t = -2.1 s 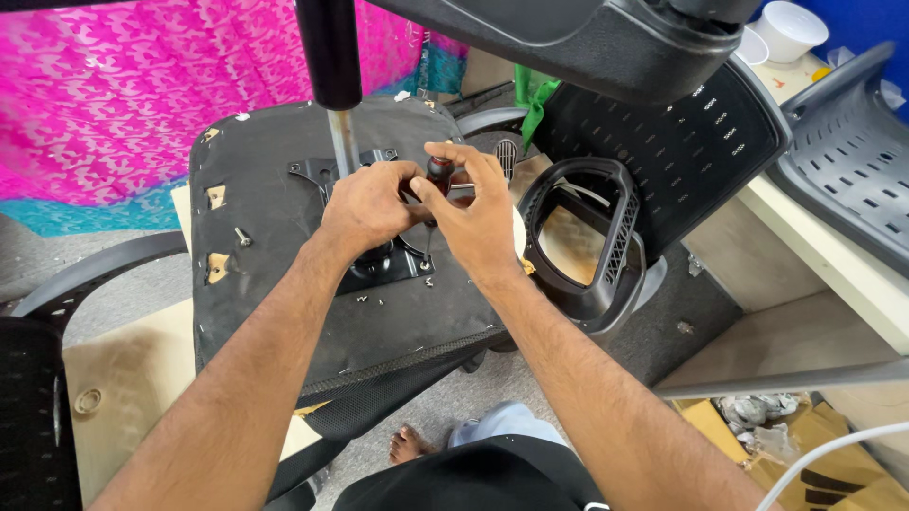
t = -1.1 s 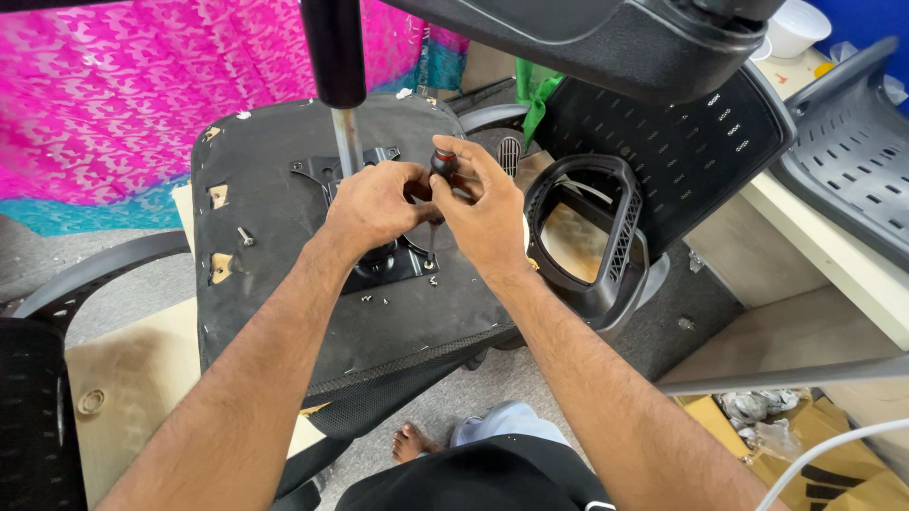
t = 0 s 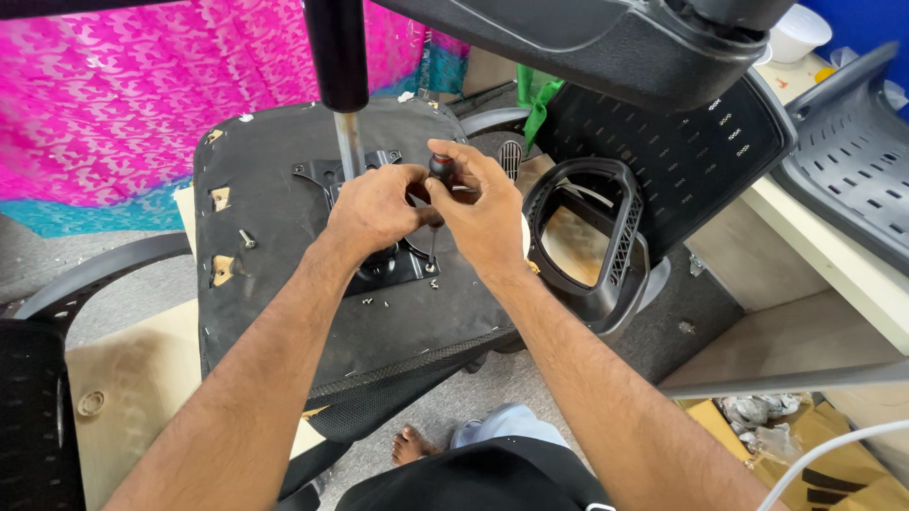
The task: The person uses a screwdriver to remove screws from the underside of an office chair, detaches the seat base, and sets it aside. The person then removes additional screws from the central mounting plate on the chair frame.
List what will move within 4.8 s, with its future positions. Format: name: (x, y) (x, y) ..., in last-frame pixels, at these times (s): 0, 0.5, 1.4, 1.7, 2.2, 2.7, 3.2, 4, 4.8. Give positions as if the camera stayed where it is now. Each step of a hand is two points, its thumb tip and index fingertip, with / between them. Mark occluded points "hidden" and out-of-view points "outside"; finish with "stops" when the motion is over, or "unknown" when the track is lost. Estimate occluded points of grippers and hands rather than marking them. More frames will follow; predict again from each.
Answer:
red and black screwdriver: (440, 179) (443, 182) (446, 191) (452, 186) (468, 197) (463, 208) (458, 209) (449, 195) (435, 201)
left hand: (442, 214)/(431, 196) (441, 214)/(425, 196) (437, 211)/(433, 201) (441, 216)/(437, 200) (437, 230)/(435, 214) (417, 256)/(422, 244) (424, 278)/(416, 258) (447, 229)/(435, 179) (447, 225)/(425, 174)
right hand: (430, 185)/(435, 143) (429, 187)/(439, 146) (428, 192)/(443, 150) (447, 192)/(447, 146) (463, 194)/(471, 143) (452, 208)/(482, 154) (446, 209)/(463, 161) (451, 205)/(458, 159) (427, 211)/(439, 177)

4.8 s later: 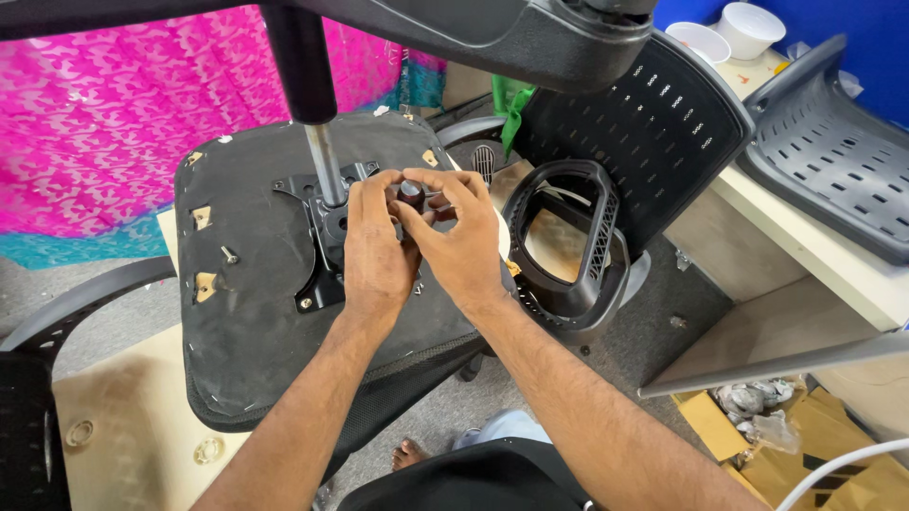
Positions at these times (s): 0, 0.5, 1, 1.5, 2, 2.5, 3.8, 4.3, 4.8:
red and black screwdriver: (409, 202) (409, 204) (411, 206) (416, 200) (412, 195) (421, 192) (419, 185) (422, 192) (418, 193)
left hand: (423, 225)/(398, 176) (421, 225)/(398, 175) (425, 222)/(401, 180) (431, 216)/(403, 175) (420, 213)/(396, 169) (432, 205)/(406, 170) (426, 226)/(412, 169) (425, 230)/(411, 175) (417, 225)/(412, 183)
right hand: (401, 211)/(410, 177) (400, 212)/(411, 179) (399, 209)/(412, 178) (400, 206)/(417, 179) (396, 199)/(407, 170) (409, 197)/(411, 171) (417, 191)/(416, 165) (415, 202)/(418, 171) (414, 202)/(420, 167)

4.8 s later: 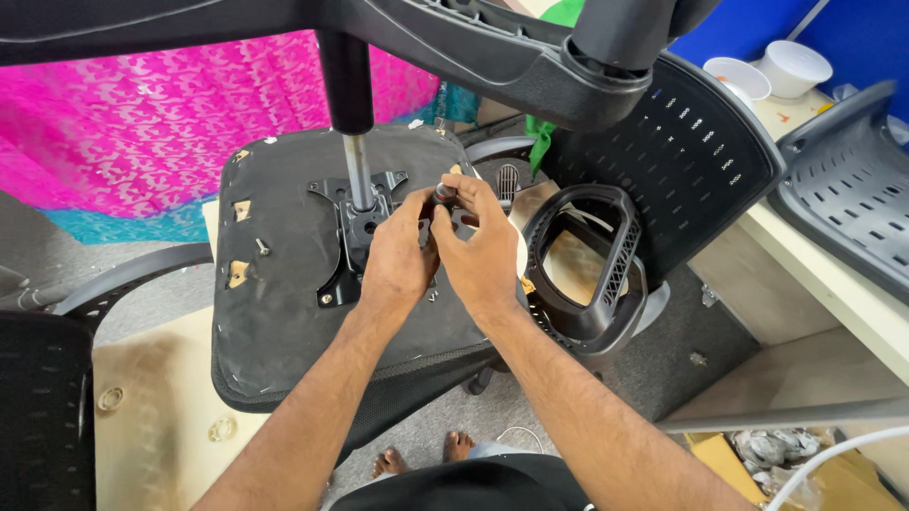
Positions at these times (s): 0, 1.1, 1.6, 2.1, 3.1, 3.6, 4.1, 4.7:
red and black screwdriver: (442, 202) (431, 196) (436, 201) (443, 197) (439, 199) (445, 199) (443, 201) (410, 208)
left hand: (438, 232)/(436, 192) (438, 226)/(425, 171) (430, 230)/(424, 181) (436, 230)/(433, 184) (434, 233)/(427, 190) (441, 231)/(436, 196) (426, 241)/(432, 199) (418, 232)/(413, 215)
right hand: (438, 210)/(446, 177) (427, 207)/(433, 168) (424, 208)/(432, 162) (431, 213)/(442, 163) (428, 216)/(438, 166) (440, 214)/(448, 161) stops

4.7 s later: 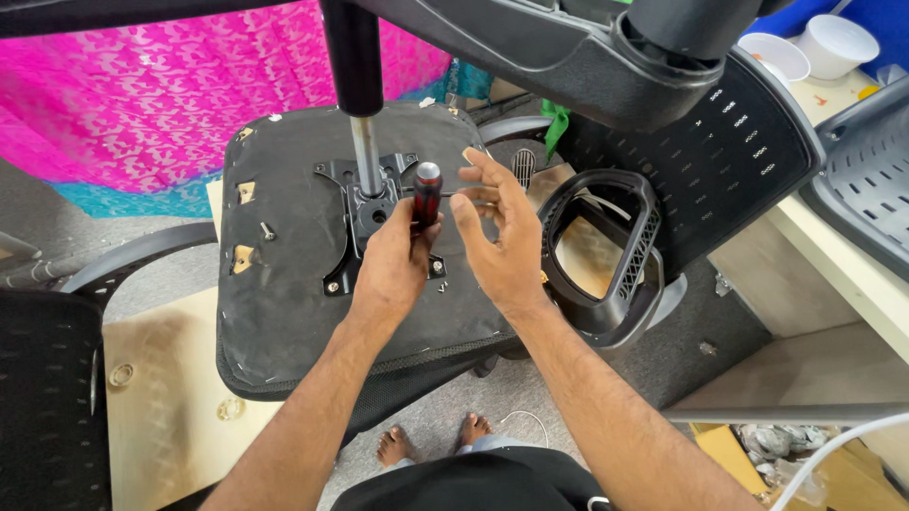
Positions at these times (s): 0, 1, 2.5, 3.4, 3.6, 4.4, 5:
red and black screwdriver: (425, 203) (409, 268) (357, 279) (341, 237) (333, 235) (314, 245) (308, 236)
left hand: (432, 229)/(427, 211) (400, 289)/(391, 275) (365, 293)/(341, 282) (348, 276)/(322, 239) (332, 300)/(316, 264) (340, 298)/(326, 275) (325, 265)/(309, 227)
right hand: (459, 206)/(471, 159) (446, 257)/(447, 247) (469, 270)/(452, 236) (324, 258)/(329, 200) (322, 251)/(327, 200) (295, 255)/(284, 219) (294, 252)/(282, 205)

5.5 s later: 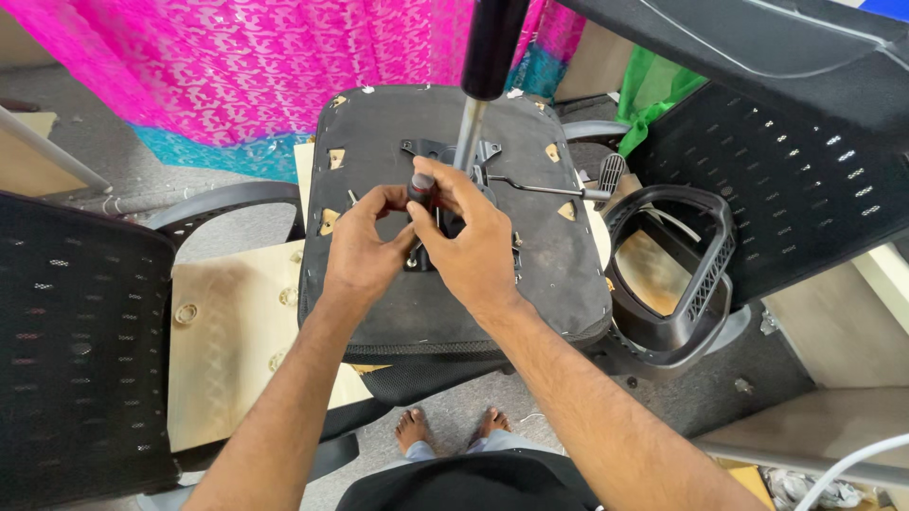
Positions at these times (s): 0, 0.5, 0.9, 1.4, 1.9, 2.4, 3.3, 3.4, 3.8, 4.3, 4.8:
red and black screwdriver: (419, 199) (424, 198) (420, 190) (418, 193) (380, 196) (400, 203) (411, 191) (411, 188) (409, 186) (413, 188) (426, 186)
left hand: (422, 224)/(410, 197) (428, 219)/(418, 180) (429, 215)/(422, 180) (435, 211)/(426, 176) (432, 200)/(392, 198) (444, 207)/(412, 184) (432, 205)/(428, 177) (432, 207)/(423, 180) (429, 202)/(421, 174) (433, 205)/(427, 183) (439, 211)/(430, 188)
right hand: (413, 210)/(420, 162) (421, 205)/(418, 160) (420, 197)/(419, 154) (439, 195)/(419, 157) (405, 243)/(417, 217) (416, 253)/(424, 246) (415, 247)/(413, 242) (408, 255)/(414, 246) (416, 244)/(409, 238) (415, 247)/(409, 242) (417, 239)/(413, 235)

